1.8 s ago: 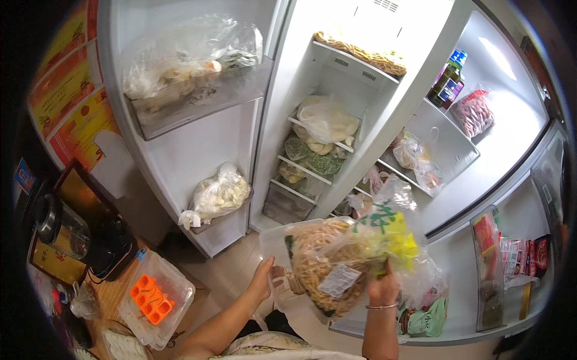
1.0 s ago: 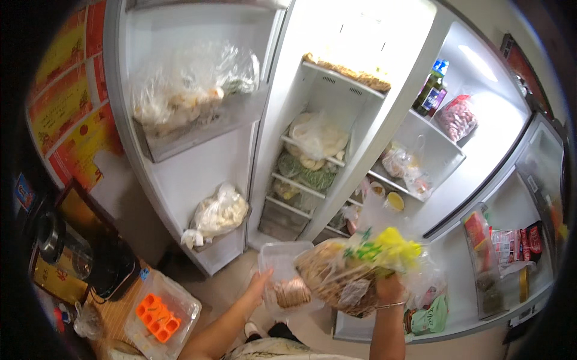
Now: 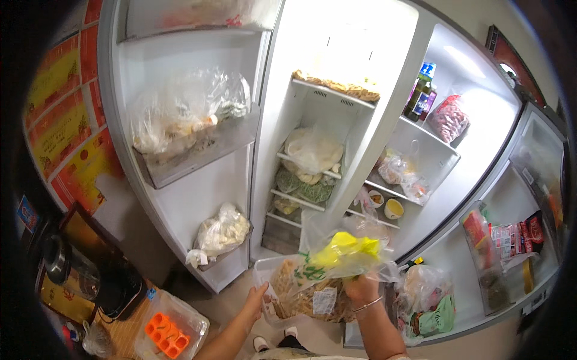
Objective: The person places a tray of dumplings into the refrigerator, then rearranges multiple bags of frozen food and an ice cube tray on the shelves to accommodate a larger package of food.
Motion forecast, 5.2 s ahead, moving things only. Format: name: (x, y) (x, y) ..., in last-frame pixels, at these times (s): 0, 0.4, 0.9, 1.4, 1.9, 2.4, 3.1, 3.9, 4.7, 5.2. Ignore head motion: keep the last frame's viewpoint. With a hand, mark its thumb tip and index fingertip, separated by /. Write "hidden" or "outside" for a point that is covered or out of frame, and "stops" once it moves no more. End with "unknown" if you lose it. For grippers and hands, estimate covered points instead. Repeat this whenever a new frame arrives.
clear bag of fried sticks with green print and white label: (320, 283) (311, 279) (309, 279) (302, 289) (346, 278) (328, 273) (324, 276) (311, 289) (302, 291) (307, 267)
clear plastic container with sliced food: (279, 290) (270, 276) (266, 278) (263, 280) (283, 291) (255, 304) (131, 330) (133, 326) stops
left hand: (265, 282)/(265, 285) (272, 286)/(281, 276) (269, 276)/(288, 270) (264, 284)/(274, 283) (256, 292)/(260, 293) (229, 314)/(233, 312) (125, 344)/(133, 329) (126, 335)/(137, 329) (260, 299)/(282, 288) (266, 272)/(286, 264)
right hand: (352, 261)/(350, 252) (352, 250)/(343, 241) (342, 260)/(338, 248) (330, 266)/(332, 258) (383, 254)/(371, 252) (360, 246)/(349, 244) (351, 252)/(341, 249) (337, 265)/(328, 262) (354, 269)/(347, 259) (378, 268)/(376, 258)

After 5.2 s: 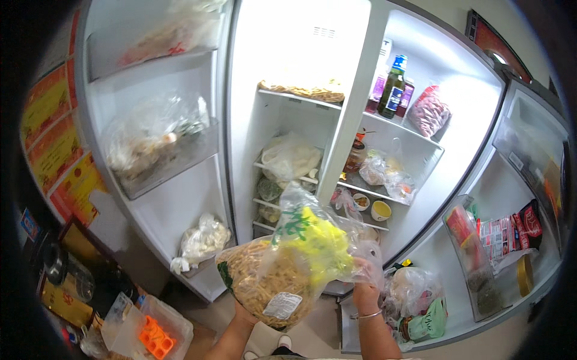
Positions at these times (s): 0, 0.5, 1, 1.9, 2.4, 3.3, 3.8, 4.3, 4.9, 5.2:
clear bag of fried sticks with green print and white label: (279, 273) (284, 260) (286, 256) (313, 281) (290, 302) (301, 296) (288, 293) (305, 269) (309, 273) (313, 261)
right hand: (352, 274)/(351, 264) (371, 251)/(364, 245) (341, 234)/(333, 231) (339, 245)/(335, 250) (299, 298)/(308, 282) (305, 301)/(319, 278) (302, 284)/(299, 284) (341, 265)/(332, 264) (342, 266)/(324, 264) (337, 252)/(319, 253)

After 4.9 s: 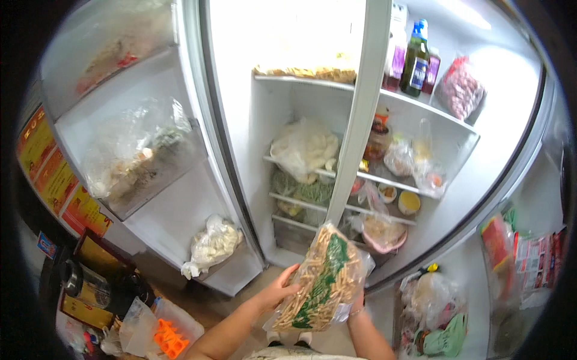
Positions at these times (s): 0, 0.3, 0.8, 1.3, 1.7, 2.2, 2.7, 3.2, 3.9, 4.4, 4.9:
clear bag of fried sticks with green print and white label: (321, 281) (325, 269) (322, 252) (280, 156) (278, 126) (291, 125) (291, 171) (309, 209) (302, 225) (310, 236) (311, 237)
left hand: (303, 290)/(297, 268) (305, 290)/(289, 264) (294, 255)/(298, 240) (207, 222)/(207, 177) (239, 164)/(223, 147) (240, 162)/(254, 148) (230, 168)/(255, 153) (247, 165)/(265, 163) (255, 185)/(270, 183) (302, 168)/(284, 137) (302, 150)/(297, 142)
right hand: (360, 271)/(341, 267) (353, 260)/(333, 259) (360, 243)/(337, 241) (346, 154)/(322, 145) (326, 122)/(307, 117) (322, 131)/(307, 125) (332, 186)/(314, 182) (328, 201)/(310, 200) (330, 225)/(314, 221) (331, 238)/(316, 234) (336, 245)/(322, 241)

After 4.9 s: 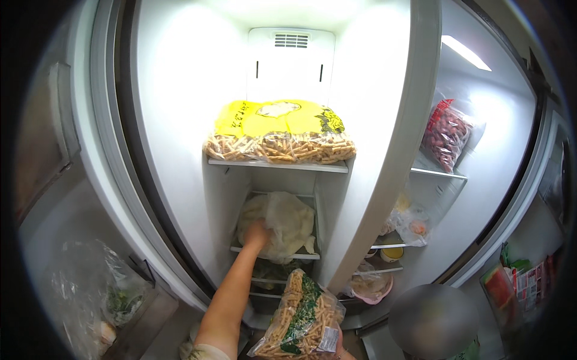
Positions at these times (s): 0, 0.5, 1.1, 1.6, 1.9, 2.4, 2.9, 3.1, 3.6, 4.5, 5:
clear bag of fried sticks with green print and white label: (302, 318) (301, 316) (302, 300) (286, 289) (278, 254) (268, 230) (279, 231) (271, 152) (293, 85) (280, 89) (283, 85)
left hand: (270, 230)/(263, 220) (251, 209)/(254, 202) (247, 221)/(252, 216) (255, 229)/(252, 218) (253, 242)/(252, 231) (232, 246)/(236, 233) (243, 268)/(231, 246) (202, 174)/(202, 150) (217, 156)/(211, 143) (233, 149)/(226, 138) (238, 90)/(250, 102)
right hand: (331, 319)/(314, 318) (331, 315)/(314, 314) (320, 301)/(303, 300) (323, 286)/(302, 285) (317, 249)/(293, 245) (309, 222)/(289, 216) (316, 254)/(299, 230) (322, 146)/(289, 131) (312, 73)/(298, 84) (289, 80)/(284, 83) (297, 85)/(305, 73)

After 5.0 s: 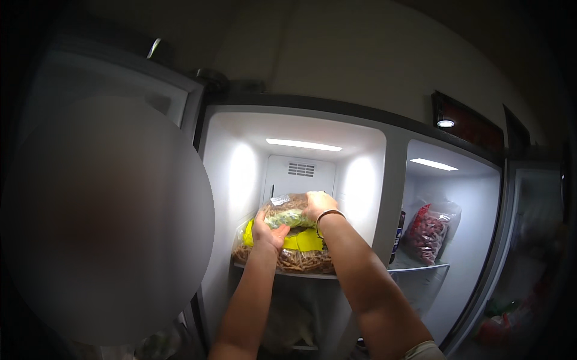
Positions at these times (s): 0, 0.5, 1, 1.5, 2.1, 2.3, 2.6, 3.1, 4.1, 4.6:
clear bag of fried sticks with green print and white label: (296, 211) (296, 206) (305, 214) (297, 214) (297, 214) (297, 214) (297, 214) (297, 214) (293, 213) (294, 224)
left hand: (263, 211)/(269, 221) (273, 184)/(273, 194) (267, 206)/(272, 208) (282, 258)/(279, 247) (258, 327)/(250, 317) (261, 316)/(257, 312) (278, 306)/(276, 303) (274, 265)/(270, 256) (267, 212)/(271, 204) (262, 235)/(259, 218)
right hand: (307, 212)/(313, 201) (309, 208)/(312, 200) (315, 233)/(318, 215) (295, 266)/(295, 251) (295, 348)/(294, 340) (279, 340)/(289, 321) (268, 318)/(283, 299) (285, 287)/(283, 274) (314, 208)/(311, 208) (300, 246)/(312, 219)

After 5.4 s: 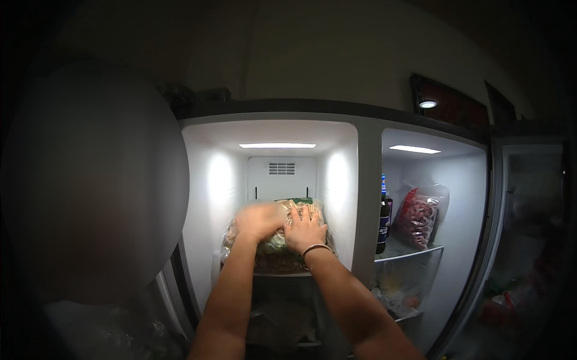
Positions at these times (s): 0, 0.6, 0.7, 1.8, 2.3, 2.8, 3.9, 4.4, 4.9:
clear bag of fried sticks with green print and white label: (279, 227) (273, 225) (275, 227) (273, 237) (276, 233) stops
translucent white bag of dumplings: (281, 326) (281, 326) (281, 326) (281, 326) (269, 324) (288, 320) (279, 322) (280, 315) (279, 316)
left hand: (282, 220)/(270, 205) (268, 233)/(255, 218) (277, 242)/(263, 227) (250, 284)/(244, 269) (261, 324)/(246, 314) (289, 312)/(274, 299) (277, 298)/(274, 291) (287, 329)/(266, 310) (280, 310)/(273, 298)
right hand: (286, 224)/(296, 207) (279, 207)/(288, 192) (285, 196)/(295, 189) (297, 245)/(299, 236) (273, 324)/(286, 304) (318, 321)/(317, 319) (269, 314)/(269, 305) (286, 297)/(282, 300) (287, 312)/(286, 298)

